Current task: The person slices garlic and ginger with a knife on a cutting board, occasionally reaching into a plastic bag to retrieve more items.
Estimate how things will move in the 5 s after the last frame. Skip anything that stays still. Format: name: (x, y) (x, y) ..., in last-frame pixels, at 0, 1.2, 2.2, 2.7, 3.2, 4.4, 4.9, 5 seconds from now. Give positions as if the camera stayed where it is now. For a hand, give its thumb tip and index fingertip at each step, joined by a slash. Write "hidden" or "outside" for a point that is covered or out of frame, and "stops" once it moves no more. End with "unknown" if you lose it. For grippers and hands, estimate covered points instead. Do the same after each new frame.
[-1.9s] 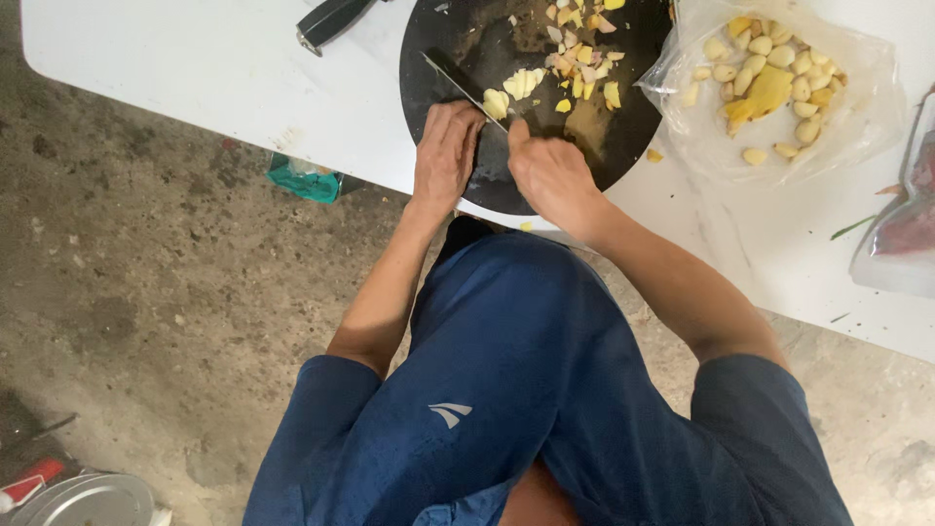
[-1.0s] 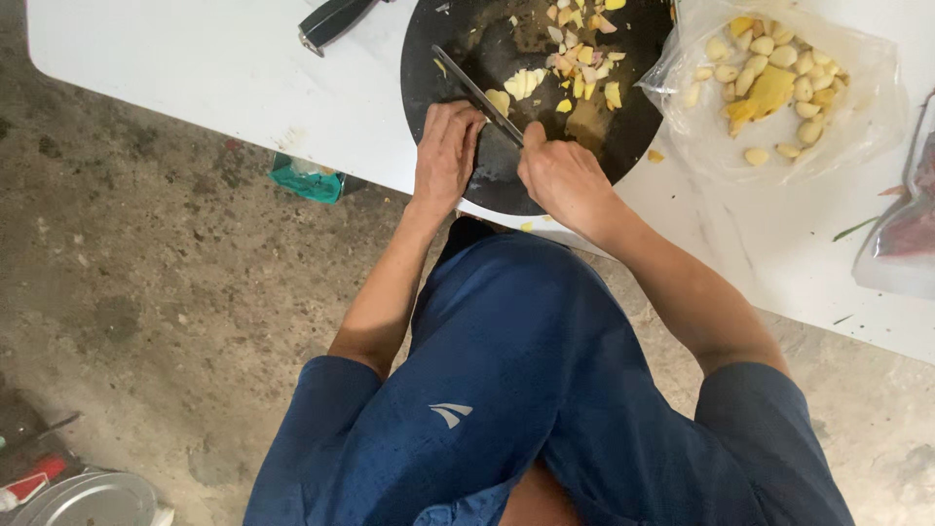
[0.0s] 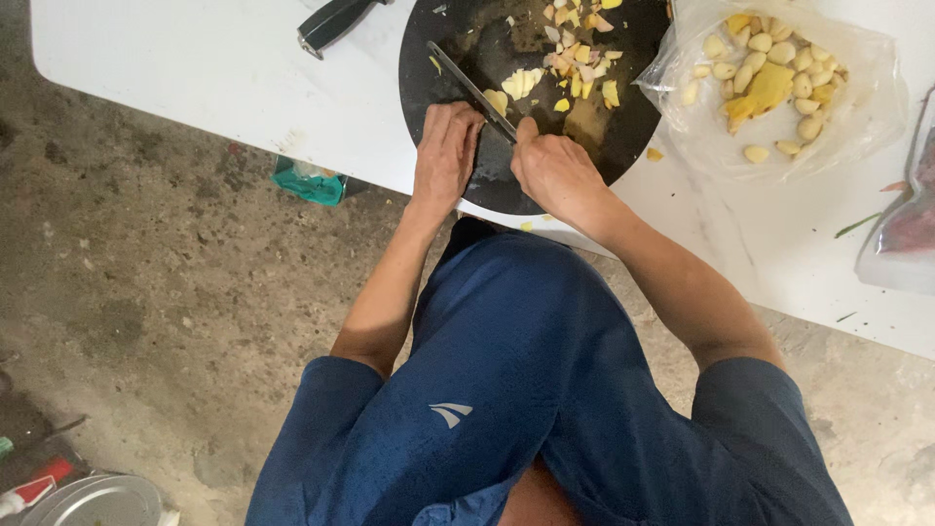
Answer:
kitchen knife: (478, 96) (488, 90) (483, 104) (469, 91) (470, 94) (465, 91) (463, 92) (459, 82)
peeled garlic clove: hidden (770, 100) (468, 105) stops
left hand: (480, 124)/(477, 115) (760, 113)/(773, 93) (459, 109)/(463, 99) stops
right hand: (518, 153)/(533, 147) (518, 144)/(510, 155) (538, 166)/(541, 159) (520, 150)/(520, 140) (514, 154)/(523, 146) (521, 156)/(526, 147) (507, 152)/(521, 145) (501, 146)/(511, 134)

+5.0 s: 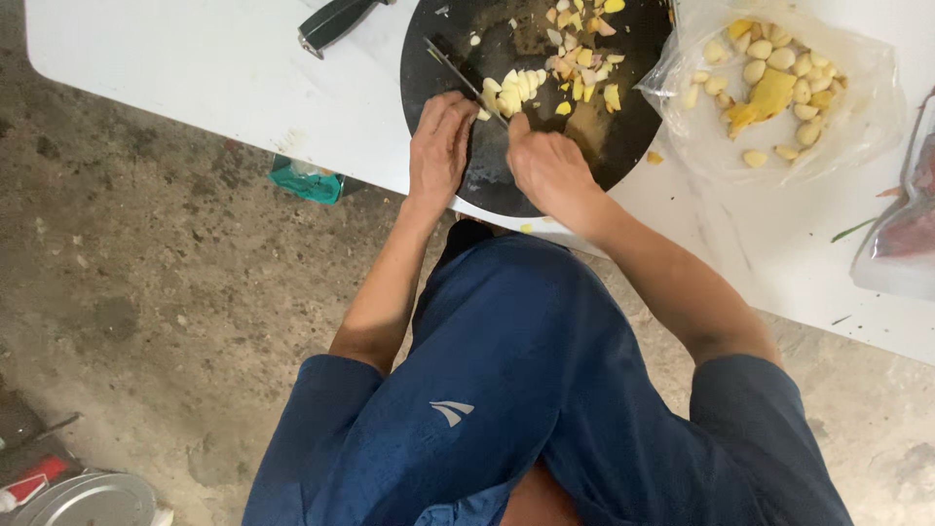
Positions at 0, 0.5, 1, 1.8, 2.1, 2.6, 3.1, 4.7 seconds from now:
left hand: (475, 118)/(473, 107) (474, 119)/(473, 108) (475, 118)/(472, 108) (474, 117)/(473, 109) (476, 118)/(474, 109) (476, 117)/(474, 109) (476, 119)/(473, 112) (808, 92)/(774, 83)
right hand: (514, 154)/(524, 142) (512, 146)/(522, 134) (520, 147)/(524, 136) (519, 153)/(533, 146) (514, 151)/(525, 140) (519, 154)/(536, 150) (514, 148)/(531, 143) (497, 164)/(496, 139)

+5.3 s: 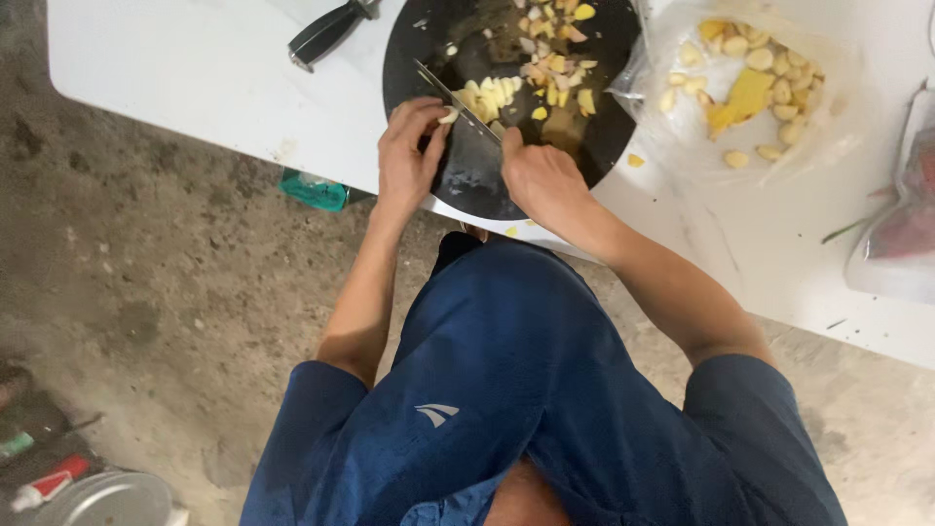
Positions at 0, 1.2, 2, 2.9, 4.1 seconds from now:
kitchen knife: (466, 108) (444, 101) (473, 114) (470, 123) (443, 99)
right hand: (517, 165)/(520, 154) (501, 159)/(502, 148) (512, 171)/(528, 168) (523, 175)/(528, 169) (496, 153)/(501, 144)

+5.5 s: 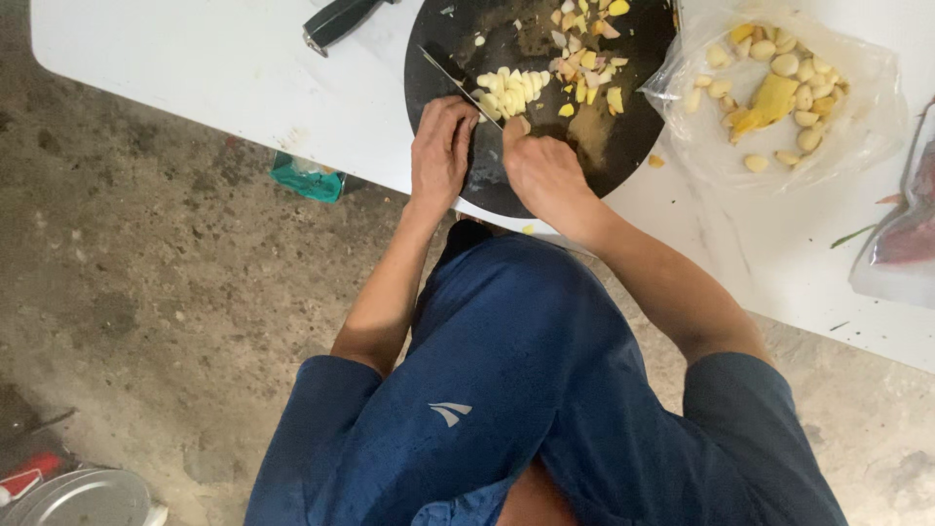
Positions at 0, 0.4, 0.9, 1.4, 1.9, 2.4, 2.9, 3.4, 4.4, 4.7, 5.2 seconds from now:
kitchen knife: (469, 94) (476, 97) (472, 88) (484, 101) (483, 96) (478, 96) (508, 78) (508, 120) (495, 116) (501, 103) (500, 119)
right hand: (519, 152)/(523, 137) (522, 154)/(534, 151) (516, 143)/(527, 138) (521, 157)/(537, 155) (520, 156)/(537, 149) (514, 156)/(531, 150) (540, 151)/(558, 149) (539, 173)/(558, 173) (531, 174)/(547, 172) (533, 169)/(549, 169) (531, 177)/(550, 180)

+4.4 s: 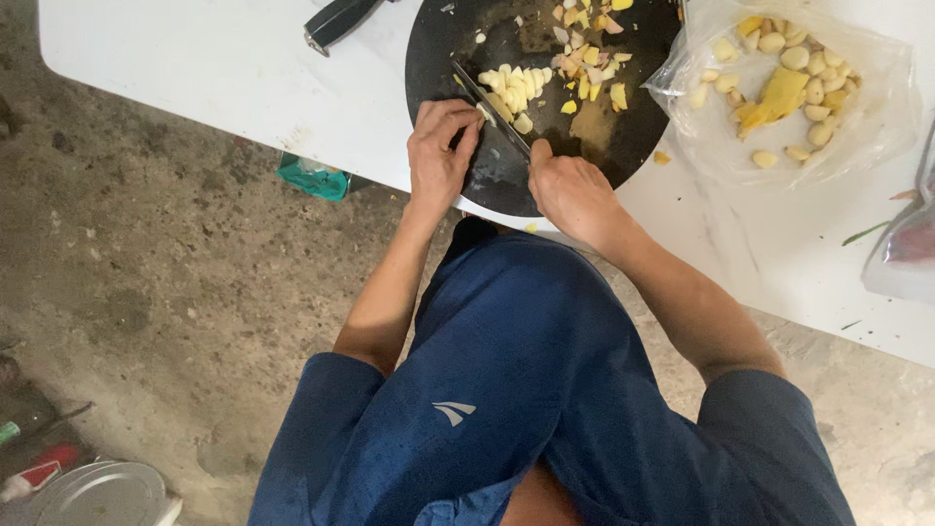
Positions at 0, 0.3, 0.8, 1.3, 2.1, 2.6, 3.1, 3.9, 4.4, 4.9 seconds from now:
right hand: (533, 171)/(549, 168) (534, 165)/(551, 166) (532, 174)/(552, 177) (533, 173)/(551, 178) (532, 174)/(551, 177) (533, 182)/(549, 185) (533, 185)/(548, 188) (534, 187)/(545, 187) (527, 173)/(539, 173) (528, 170)/(535, 165)

